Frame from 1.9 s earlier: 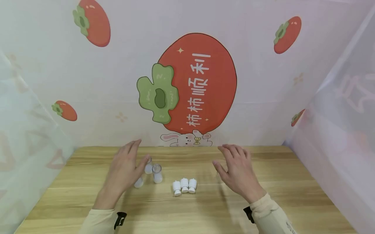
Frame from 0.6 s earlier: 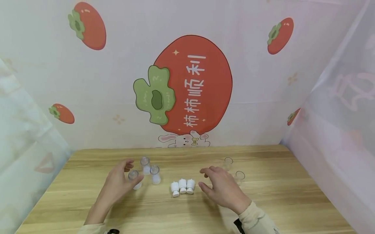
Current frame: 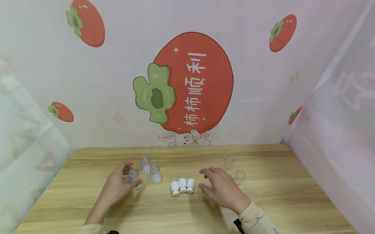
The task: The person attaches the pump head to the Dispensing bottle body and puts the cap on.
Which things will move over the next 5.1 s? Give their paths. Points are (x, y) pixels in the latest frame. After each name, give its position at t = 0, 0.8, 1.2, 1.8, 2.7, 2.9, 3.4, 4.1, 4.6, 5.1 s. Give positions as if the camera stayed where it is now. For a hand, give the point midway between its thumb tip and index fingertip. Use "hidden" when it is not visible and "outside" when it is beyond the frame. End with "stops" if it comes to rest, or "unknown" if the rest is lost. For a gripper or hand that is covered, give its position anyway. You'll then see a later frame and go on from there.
clear dispensing bottle body: (135, 179) (135, 178) (135, 178) (136, 178) (144, 183) (145, 184) (146, 184) (150, 185) (155, 185) (161, 185)
left hand: (133, 173) (134, 178) (134, 179) (134, 180) (144, 186) (145, 187) (147, 187) (151, 188) (157, 188) (163, 186)
right hand: (197, 180) (192, 183) (190, 184) (189, 182) (186, 183) (186, 184) (187, 185) (188, 182) stops

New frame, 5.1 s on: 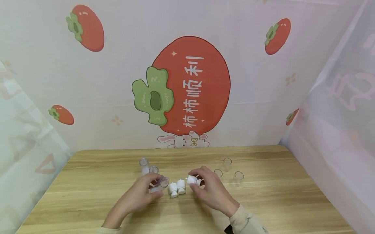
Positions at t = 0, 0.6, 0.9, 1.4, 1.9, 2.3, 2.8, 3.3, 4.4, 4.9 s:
clear dispensing bottle body: (159, 185) (162, 186) (164, 185) (165, 183) (166, 182) (166, 183) (167, 184) stops
white pump head: (193, 180) (193, 178) (190, 178) (188, 176) (186, 175) (184, 176) (183, 178) stops
left hand: (161, 187) (164, 189) (165, 189) (166, 185) (166, 185) (168, 185) (169, 186) stops
right hand: (187, 181) (186, 180) (182, 180) (181, 178) (180, 177) (179, 179) (177, 180) (177, 181) (179, 179) (176, 182)

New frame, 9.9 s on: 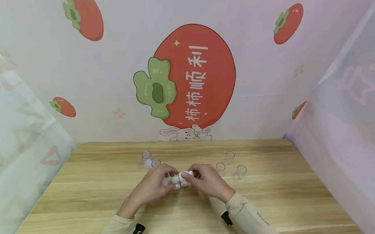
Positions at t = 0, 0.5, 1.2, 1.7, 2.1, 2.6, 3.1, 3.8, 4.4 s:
right hand: (181, 178) (181, 176) (180, 177) (180, 178) (179, 177) (180, 177) (188, 174) (213, 166) (215, 170)

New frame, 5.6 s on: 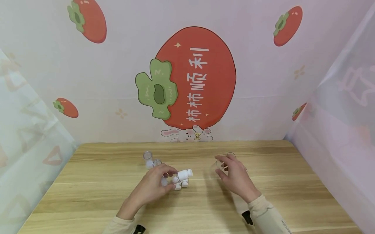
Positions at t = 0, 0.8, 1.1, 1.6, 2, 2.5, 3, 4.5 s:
clear plastic cap: (217, 167) (205, 166) (200, 168) (194, 169) (191, 171) stops
right hand: (213, 166) (205, 165) (201, 166) (195, 168) (192, 170) (189, 173) stops

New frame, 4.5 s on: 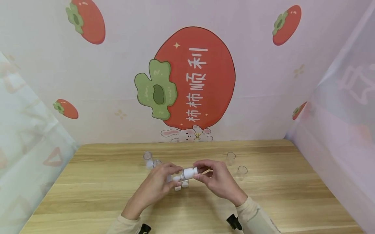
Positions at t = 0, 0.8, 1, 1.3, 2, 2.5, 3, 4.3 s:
clear dispensing bottle body: (175, 177) (175, 177) (177, 176) (177, 175) (180, 162) (183, 154) (183, 152) (182, 151)
white pump head: (190, 173) (190, 173) (191, 171) (191, 167) (189, 150) (186, 141) (182, 141) (182, 142)
clear plastic cap: (192, 172) (191, 172) (193, 170) (193, 166) (190, 149) (187, 139) (182, 139) (182, 140)
left hand: (179, 179) (180, 179) (181, 178) (182, 176) (182, 161) (183, 151) (181, 148) (180, 149)
right hand: (190, 173) (190, 173) (190, 170) (193, 163) (198, 166) (196, 169) (195, 171) (194, 173)

